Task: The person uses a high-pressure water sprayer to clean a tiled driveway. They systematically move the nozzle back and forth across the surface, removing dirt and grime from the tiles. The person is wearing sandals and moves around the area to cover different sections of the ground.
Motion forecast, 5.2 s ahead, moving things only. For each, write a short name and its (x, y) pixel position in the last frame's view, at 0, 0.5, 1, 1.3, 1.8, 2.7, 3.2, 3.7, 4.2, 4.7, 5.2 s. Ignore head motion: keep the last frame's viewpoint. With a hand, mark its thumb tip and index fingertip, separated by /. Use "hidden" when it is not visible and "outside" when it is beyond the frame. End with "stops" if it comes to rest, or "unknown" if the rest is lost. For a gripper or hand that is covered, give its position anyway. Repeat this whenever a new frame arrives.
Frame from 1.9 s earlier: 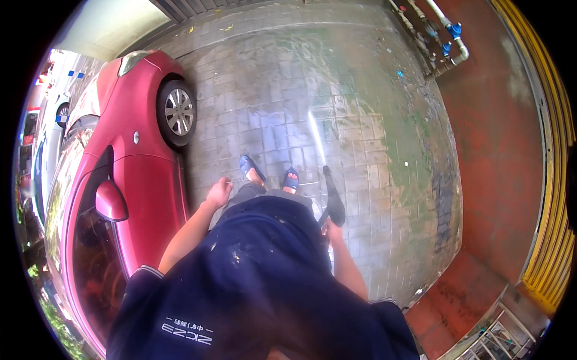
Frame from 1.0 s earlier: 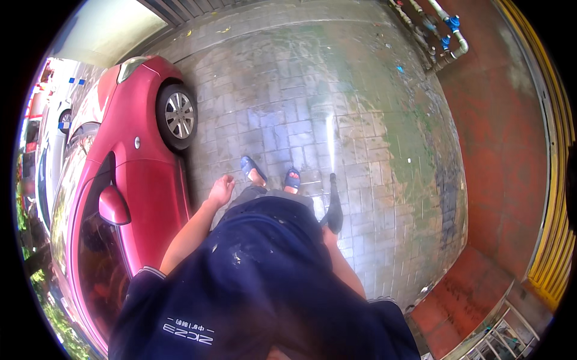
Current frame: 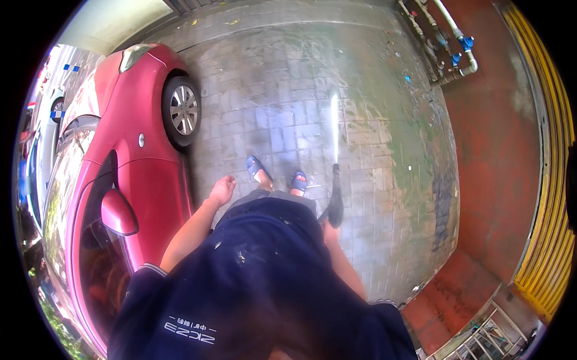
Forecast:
black pressure washer spray gun: (336, 197) (314, 182) (324, 164) (333, 149) (347, 134) (337, 109) (336, 108) (337, 104) (334, 104) (332, 107) (329, 104)
right hand: (324, 220)/(324, 224) (303, 205)/(304, 209) (308, 185)/(307, 188) (318, 168)/(319, 172) (336, 153)/(337, 155) (326, 128)/(327, 132) (325, 125)/(326, 128) (326, 125)/(329, 129) (324, 124)/(325, 127) stops

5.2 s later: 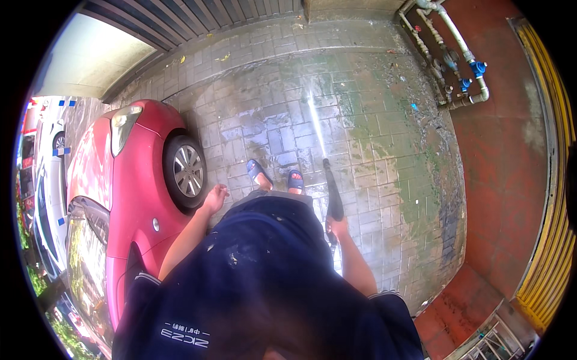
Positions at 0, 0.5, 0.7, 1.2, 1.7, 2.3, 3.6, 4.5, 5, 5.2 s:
black pressure washer spray gun: (334, 192) (334, 189) (329, 187) (334, 178) (327, 162) (316, 147) (290, 127) (282, 122) (278, 120) (283, 118)
left hand: (224, 189)/(225, 189) (224, 189)/(224, 188) (224, 189)/(223, 188) (222, 190)/(222, 189) (216, 190)/(216, 190) (199, 181)/(200, 182) (256, 191)/(246, 178) (258, 191)/(251, 179) stops
right hand: (327, 218)/(329, 220) (326, 215)/(327, 217) (324, 214)/(326, 215) (325, 203)/(326, 206) (319, 188)/(321, 192) (306, 175)/(309, 179) (289, 144)/(294, 144) (282, 139)/(286, 138) stops

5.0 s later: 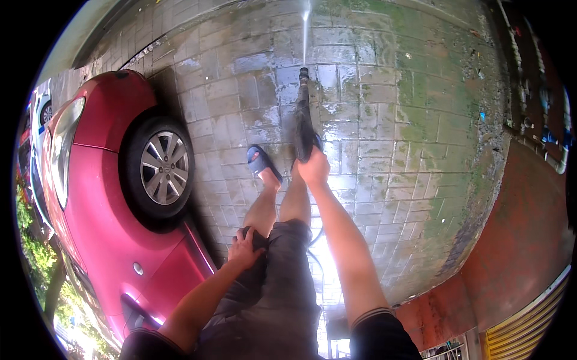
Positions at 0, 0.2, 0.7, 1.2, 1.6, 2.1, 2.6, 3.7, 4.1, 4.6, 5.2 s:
black pressure washer spray gun: (304, 118) (314, 115) (334, 110) (302, 117) (319, 115) (343, 113) (337, 109) (354, 154) (356, 181) (369, 217) (364, 245)
left hand: (264, 251)/(252, 228) (263, 250)/(252, 227) (263, 249)/(252, 225) (263, 247)/(253, 223) (262, 247)/(252, 223) (261, 245)/(252, 220) (261, 245)/(252, 219) (256, 244)/(242, 215) (219, 258)/(205, 233) (209, 263)/(192, 237) (207, 256)/(195, 227)
right hand: (303, 156)/(309, 151) (305, 156)/(312, 150) (321, 148)/(329, 144) (302, 158)/(307, 152) (310, 155)/(317, 152) (329, 150)/(336, 147) (323, 146)/(332, 145) (336, 196)/(343, 191) (332, 221)/(337, 214) (347, 260)/(351, 249) (336, 276)/(342, 269)

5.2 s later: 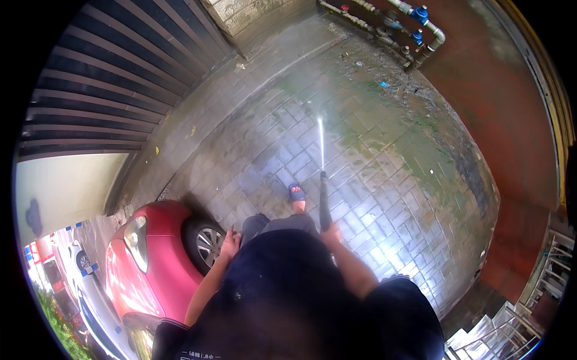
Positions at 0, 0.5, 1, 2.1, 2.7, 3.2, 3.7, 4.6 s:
black pressure washer spray gun: (324, 202) (323, 222) (327, 248) (383, 262) (378, 258) (383, 257) (379, 260) (383, 226)
left hand: (240, 235)/(232, 225) (221, 237)/(216, 227) (214, 245)/(210, 234) (254, 242)/(249, 231) (275, 237)/(268, 226) (290, 237)/(284, 225) (270, 256)/(265, 245) (261, 256)/(254, 248)
right hand: (323, 229)/(327, 225) (319, 247)/(324, 245) (316, 268)/(327, 268) (368, 279)/(366, 280) (372, 279)/(372, 279) (370, 278)/(371, 279) (366, 281)/(367, 283) (377, 247)/(380, 250)

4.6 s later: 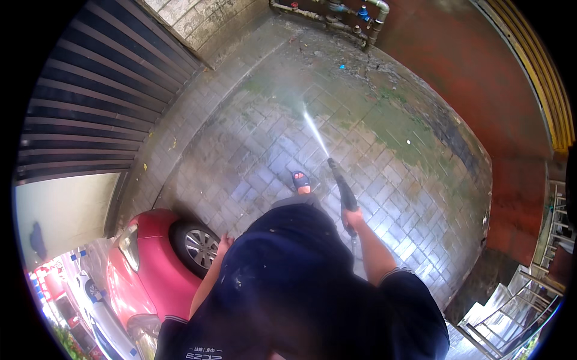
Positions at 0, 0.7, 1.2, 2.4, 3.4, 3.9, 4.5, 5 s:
black pressure washer spray gun: (345, 189) (345, 165) (334, 153) (324, 141) (325, 146) (326, 155) (320, 147) (317, 142)
left hand: (233, 237)/(228, 232) (240, 211)/(233, 207) stops
right hand: (344, 212)/(347, 214) (347, 186)/(351, 188) (337, 176)/(339, 177) (327, 164)/(329, 166) (328, 170)/(331, 171) (332, 178)/(332, 179) (327, 172)/(329, 174) (323, 167)/(325, 168)

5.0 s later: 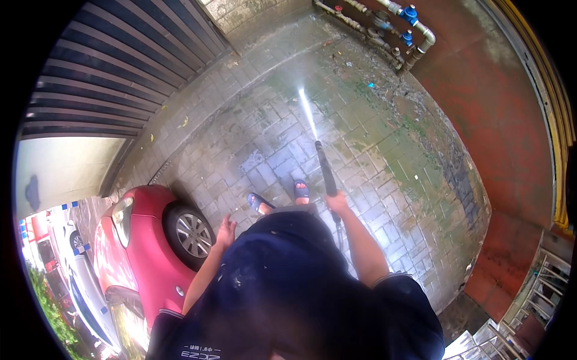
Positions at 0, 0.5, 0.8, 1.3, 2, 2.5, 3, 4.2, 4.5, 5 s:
black pressure washer spray gun: (326, 171) (330, 173) (324, 188) (332, 193) (341, 181) (315, 180) (308, 175) (322, 143) (316, 137) (308, 138)
right hand: (326, 198)/(328, 199) (325, 198)/(329, 200) (323, 210)/(327, 211) (327, 216)/(330, 219) (331, 198)/(335, 202) (316, 196)/(321, 199) (316, 189)/(320, 190) (320, 160)/(324, 162) (317, 154)/(320, 155) (311, 154)/(314, 155)

